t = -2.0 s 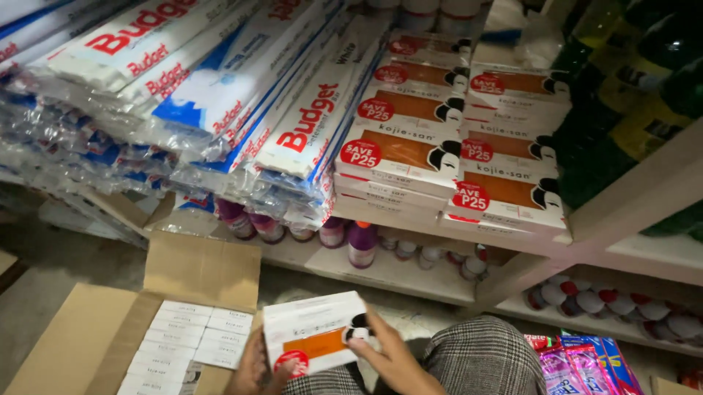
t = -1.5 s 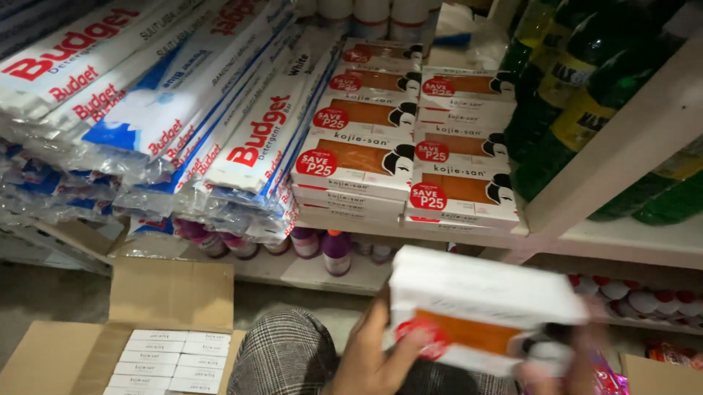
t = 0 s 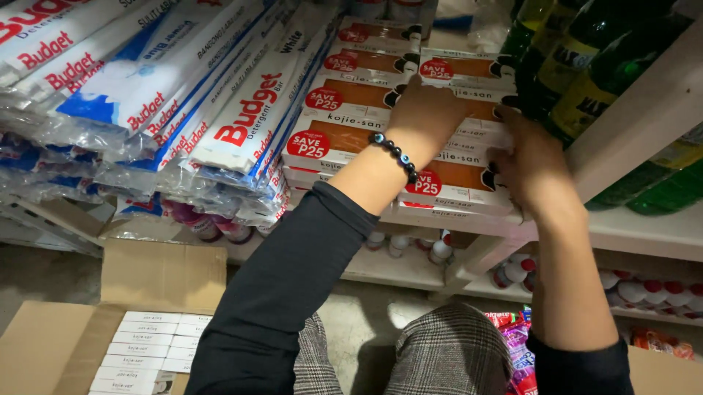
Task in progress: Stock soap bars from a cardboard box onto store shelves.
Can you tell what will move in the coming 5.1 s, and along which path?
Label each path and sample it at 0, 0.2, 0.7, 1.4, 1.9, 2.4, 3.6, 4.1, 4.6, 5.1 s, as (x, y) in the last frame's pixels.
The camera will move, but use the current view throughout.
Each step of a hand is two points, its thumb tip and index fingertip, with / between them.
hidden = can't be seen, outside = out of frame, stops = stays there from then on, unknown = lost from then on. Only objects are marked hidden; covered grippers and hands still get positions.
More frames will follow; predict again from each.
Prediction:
open cardboard carton of soap: (137, 335) (137, 335) (137, 335) (137, 335) (137, 335) (137, 335) (137, 335) (137, 335) outside outside
left hand: (446, 112)/(449, 117) (441, 110)/(445, 109) (439, 125)/(448, 109) (448, 135)/(455, 113) outside/(272, 392) unknown
right hand: (489, 151)/(499, 105) (511, 152)/(501, 105) (506, 146)/(517, 95) (513, 146)/(518, 116) (343, 306)/(323, 295) (284, 349)/(282, 339) (325, 307)/(314, 303) (321, 333)/(308, 320) (275, 348)/(274, 325) (178, 290)/(191, 286)

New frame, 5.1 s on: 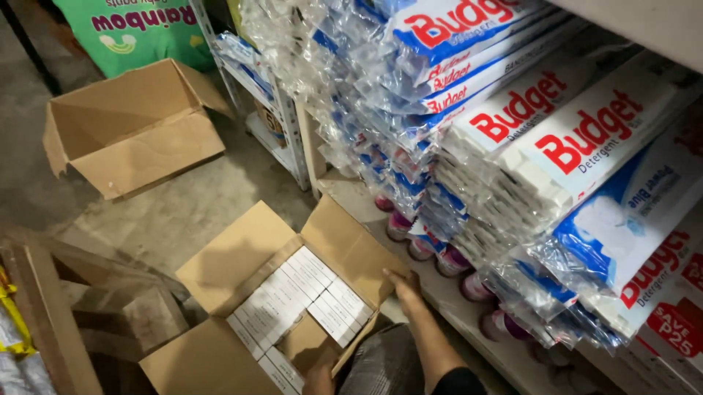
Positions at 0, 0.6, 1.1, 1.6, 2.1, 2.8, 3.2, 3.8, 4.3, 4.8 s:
stack of Kojie-san soap boxes: (333, 317) (333, 317) (333, 317) (364, 321) (361, 324) (355, 331) (351, 336) (345, 335) outside outside
open cardboard carton of soap: (297, 318) (323, 314) (341, 306) stops
left hand: (328, 372)/(333, 354) (349, 364)/(350, 366) (354, 342)/(354, 339) (368, 334)/(358, 335) (364, 338)/(350, 336) (364, 343)/(352, 337) (362, 340)/(341, 345) (352, 344)/(329, 337) outside/(462, 365) outside
right hand: (386, 269)/(389, 269) (418, 295)/(421, 294) (403, 337)/(396, 315) (368, 356)/(375, 336) (368, 341)/(375, 332) (362, 344)/(370, 331) (364, 361)/(361, 346) (404, 346)/(401, 336) outside outside

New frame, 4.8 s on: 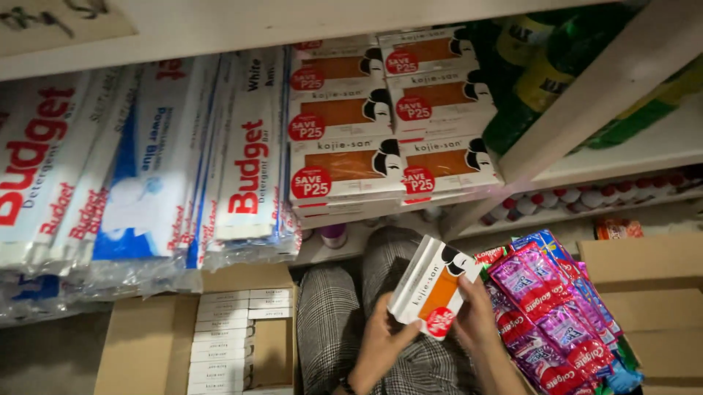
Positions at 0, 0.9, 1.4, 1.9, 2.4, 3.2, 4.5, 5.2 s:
stack of Kojie-san soap boxes: (435, 287) (422, 301) (437, 294) (449, 290) (444, 287) (437, 298) (478, 155) (454, 146)
left hand: (420, 322)/(406, 292) (406, 306)/(386, 282) (417, 312)/(391, 282) (405, 303)/(390, 282) (416, 312)/(397, 272) (419, 321)/(391, 283) (462, 251)/(424, 202) (470, 244)/(435, 192)
right hand: (464, 278)/(457, 265) (456, 304)/(454, 290) (468, 288)/(469, 277) (492, 289)/(485, 284) (467, 304)/(468, 271) (472, 308)/(469, 279) (529, 161)/(533, 133) (480, 177)/(501, 141)

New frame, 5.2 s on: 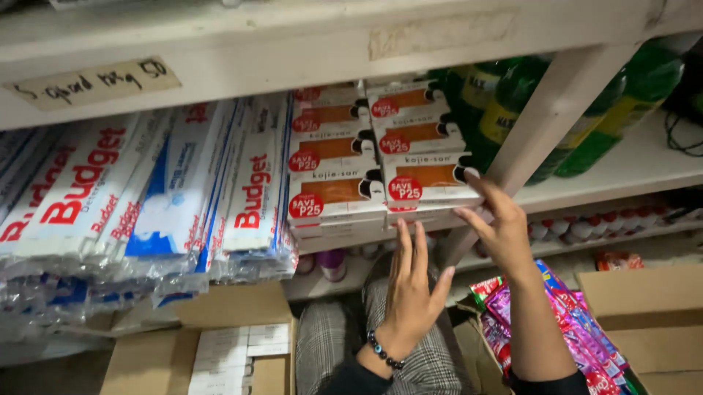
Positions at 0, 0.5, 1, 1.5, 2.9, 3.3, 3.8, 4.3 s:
stack of Kojie-san soap boxes: (431, 181) (438, 181) (438, 179) (438, 177) (436, 180) (433, 181) (445, 188) (445, 188)
left hand: (451, 268)/(416, 221) (414, 213)/(415, 189) (416, 213)/(416, 192) (412, 210)/(414, 193) (409, 216)/(413, 189) (413, 213)/(414, 192) (421, 244)/(419, 217) (340, 353)/(338, 345)
right hand: (459, 209)/(474, 177) (470, 207)/(480, 176) (470, 204)/(479, 173) (470, 204)/(481, 176) (473, 204)/(487, 175) (470, 205)/(483, 175) (486, 216)/(508, 189) (346, 354)/(340, 335)

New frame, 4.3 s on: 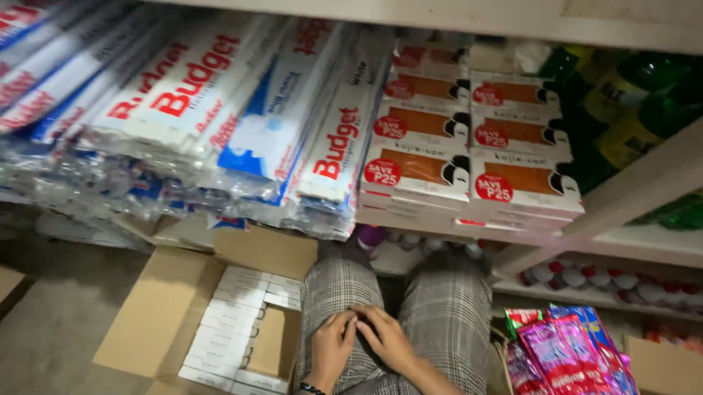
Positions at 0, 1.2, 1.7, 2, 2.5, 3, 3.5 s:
stack of Kojie-san soap boxes: hidden outside (274, 389) (278, 388) (242, 329) (354, 325) (453, 316)
left hand: (354, 320)/(353, 312) (271, 392)/(273, 394) (275, 388)/(294, 372) (272, 380)/(292, 370) (227, 338)/(216, 337) (325, 301)/(363, 298) (410, 292)/(431, 297)
right hand: (360, 322)/(358, 303) (278, 366)/(278, 364) (262, 394)/(272, 388) (291, 389)/(296, 381) (259, 343)/(263, 308) (377, 352)/(375, 323) (486, 308)/(478, 300)

